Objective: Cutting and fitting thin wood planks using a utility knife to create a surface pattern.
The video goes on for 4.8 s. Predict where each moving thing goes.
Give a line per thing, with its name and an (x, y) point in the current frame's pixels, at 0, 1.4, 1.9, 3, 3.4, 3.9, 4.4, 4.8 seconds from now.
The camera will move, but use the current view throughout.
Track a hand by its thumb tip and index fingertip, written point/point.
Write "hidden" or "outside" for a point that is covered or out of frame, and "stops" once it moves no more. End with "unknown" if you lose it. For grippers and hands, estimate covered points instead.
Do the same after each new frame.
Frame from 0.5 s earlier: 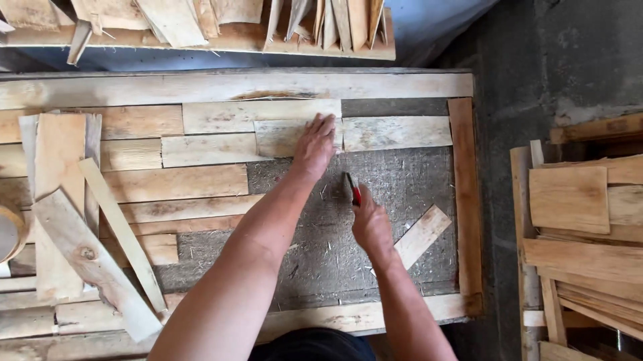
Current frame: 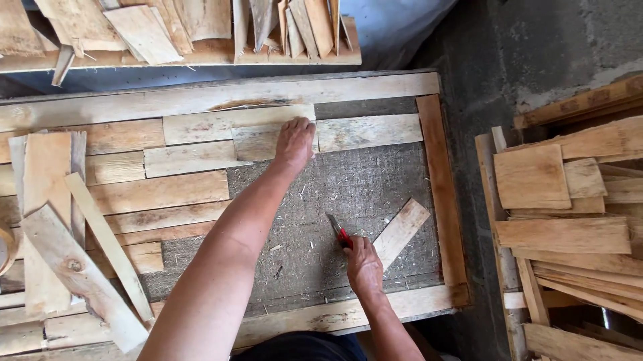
red utility knife: (343, 237) hidden hidden (352, 250) stops
mottled pale wood plank: (369, 131) (350, 208) (287, 263) (290, 229) (297, 231) (306, 229) (306, 228) (294, 230)
greyish short wood plank: (269, 141) (239, 281) (144, 287) (145, 265) stops
light tan short wood plank: (400, 233) (400, 233) (400, 233) (400, 233) (403, 237) (403, 229) (392, 219) (315, 209)
left hand: (311, 155)/(307, 129) (295, 287)/(274, 253) (188, 276)/(163, 250) (211, 263)/(191, 260) (272, 272)/(267, 269) (286, 279)/(278, 268) (292, 281)/(287, 268) (294, 279)/(292, 270)
right hand: (348, 247)/(354, 241) (308, 250)/(304, 245) (313, 255)/(301, 254) (385, 258)/(421, 255) (376, 265)/(433, 249) (390, 257)/(423, 250) (395, 255)/(394, 248) (321, 247)/(328, 228)

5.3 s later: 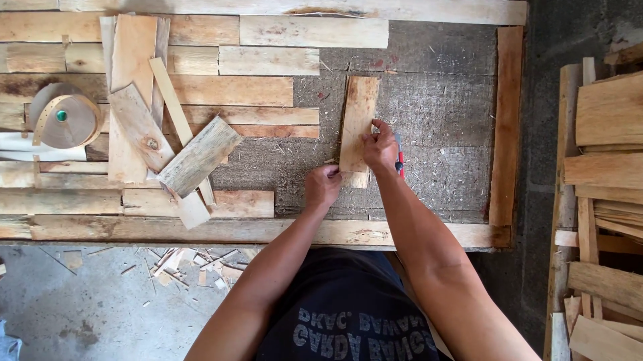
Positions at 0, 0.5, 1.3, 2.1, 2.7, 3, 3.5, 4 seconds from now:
left hand: (344, 173)/(340, 168) (341, 167)/(338, 164) (342, 161)/(340, 158) (338, 158)/(336, 168) (341, 153)/(336, 164) (348, 144)/(342, 152) (365, 104)/(364, 92) (356, 146)/(353, 105)
right hand: (365, 135)/(373, 122) (363, 135)/(372, 124) (367, 135)/(373, 124) (364, 134)/(372, 123) (375, 149)/(373, 140) (364, 160)/(366, 138) (359, 161)/(366, 140) (399, 170)/(407, 157)

